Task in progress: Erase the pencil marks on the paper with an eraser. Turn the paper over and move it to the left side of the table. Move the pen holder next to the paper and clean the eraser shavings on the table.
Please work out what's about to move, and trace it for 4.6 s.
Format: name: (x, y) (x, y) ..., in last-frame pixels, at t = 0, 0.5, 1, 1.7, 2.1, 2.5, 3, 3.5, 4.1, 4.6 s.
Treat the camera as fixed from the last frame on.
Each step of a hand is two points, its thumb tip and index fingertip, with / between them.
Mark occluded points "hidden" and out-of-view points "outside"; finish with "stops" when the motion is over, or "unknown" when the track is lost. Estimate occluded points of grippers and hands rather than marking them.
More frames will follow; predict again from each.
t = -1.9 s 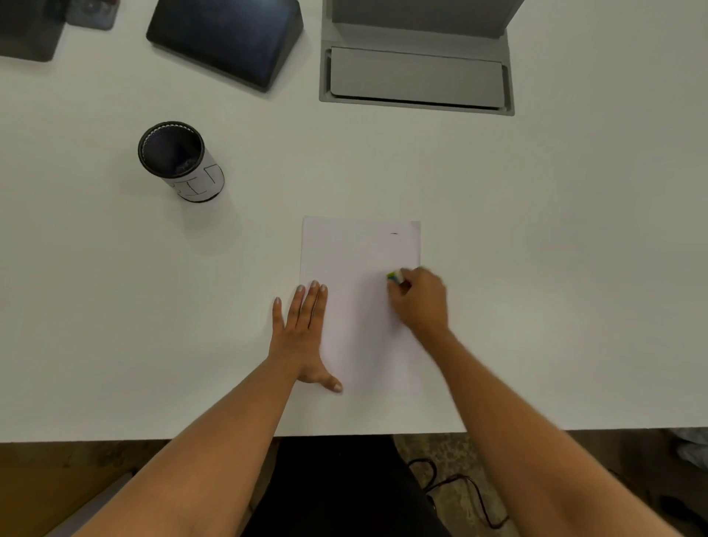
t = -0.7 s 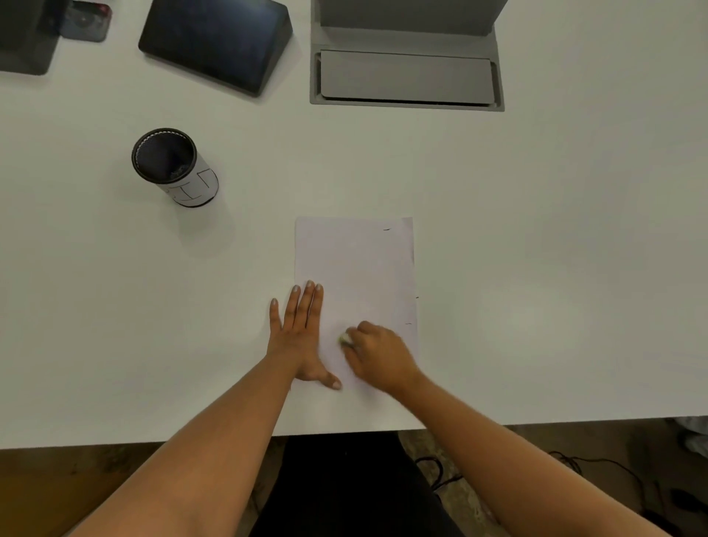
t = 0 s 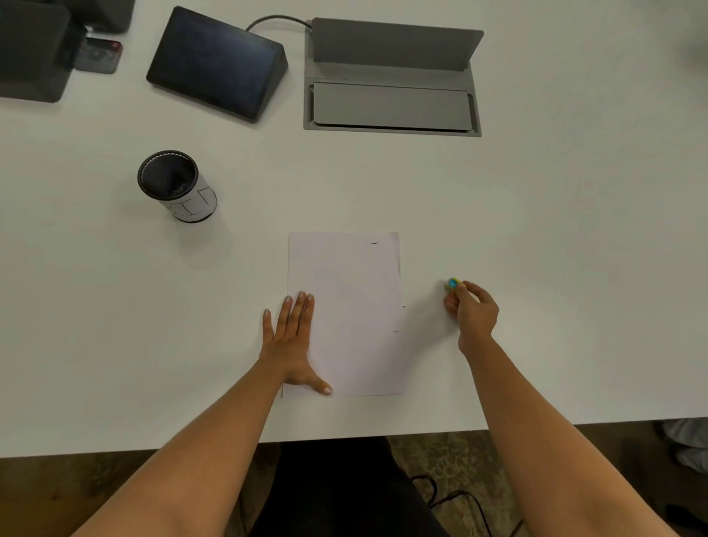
white sheet of paper: (344, 312) (344, 312) (344, 317) (320, 295) (301, 306) (260, 306) (275, 296) stops
black and white cylindrical pen holder: (177, 186) (177, 186) (177, 186) (177, 186) (177, 186) (177, 186) (177, 186) (177, 186) (179, 174) (233, 201)
left hand: (335, 392)/(306, 296) (330, 330)/(298, 299) (309, 302)/(289, 305) (282, 269)/(283, 285) (243, 276)/(251, 293) (195, 288)/(199, 321) (221, 281)/(214, 301) (232, 266)/(186, 249) (222, 184)/(167, 180) (269, 218)/(220, 202)
right hand: (457, 287)/(459, 287) (458, 304)/(466, 299) (415, 366)/(422, 336) (418, 364)/(424, 329) (419, 360)/(424, 329) (415, 363)/(422, 333) (394, 380)/(418, 341) stops

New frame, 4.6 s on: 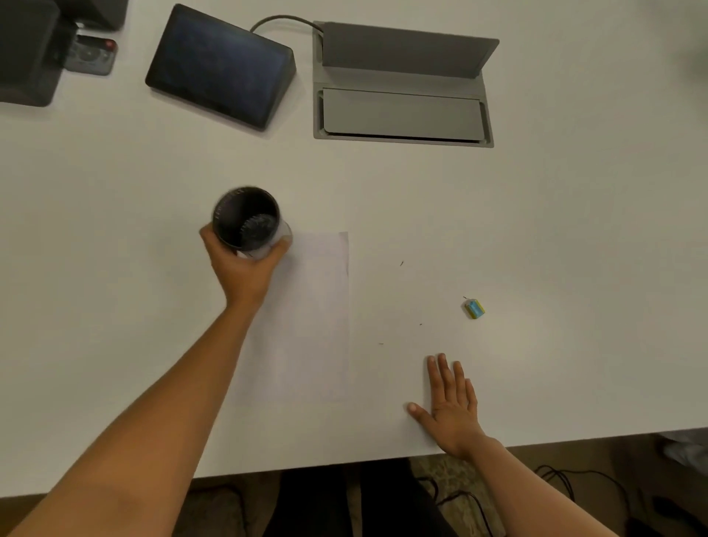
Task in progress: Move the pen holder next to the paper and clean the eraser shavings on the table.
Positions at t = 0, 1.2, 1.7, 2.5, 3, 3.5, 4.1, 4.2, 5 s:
small eraser with blue-green sleeve: (473, 308) (473, 308) (493, 317) hidden hidden (519, 355) stops
black and white cylindrical pen holder: (251, 223) (432, 498) (435, 507) (439, 521) (431, 512) (410, 511) (410, 521) (407, 518) (385, 498)
left hand: (288, 239)/(234, 221) (456, 527)/(419, 452) unknown
right hand: (409, 402)/(433, 358) (461, 315)/(476, 288) (481, 318)/(494, 301) (487, 310)/(488, 301) (456, 288)/(455, 292) (424, 346)/(408, 324) (416, 331)/(426, 297) (454, 314)/(469, 288) (402, 325)/(426, 290)

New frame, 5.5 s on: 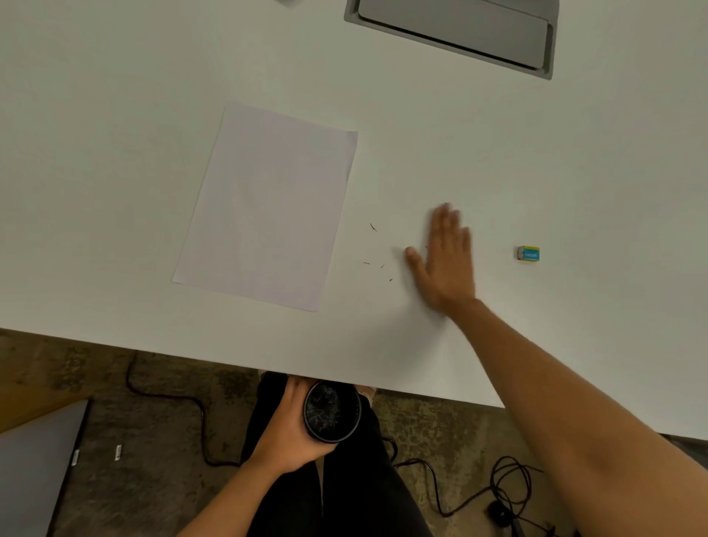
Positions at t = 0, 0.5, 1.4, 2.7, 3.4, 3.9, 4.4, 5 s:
white sheet of paper: (271, 205) (271, 205) (271, 205) (271, 205) (271, 205) (271, 205) (279, 209) (332, 204)
black and white cylindrical pen holder: (331, 411) (338, 408) (339, 404) (338, 402) (334, 410) (284, 426) (161, 184) (207, 72)
left hand: (348, 442)/(328, 371) (355, 436)/(330, 360) (359, 433)/(329, 359) (360, 428)/(330, 360) (351, 442)/(330, 385) (314, 450)/(281, 386) (212, 205)/(140, 161) (244, 100)/(191, 61)
right hand: (401, 256)/(428, 220) (365, 249)/(381, 201) (353, 404)/(333, 339) (342, 409)/(343, 344) (335, 408)/(338, 350) (318, 336)/(317, 291) (310, 277)/(317, 240) (363, 270)/(372, 233)

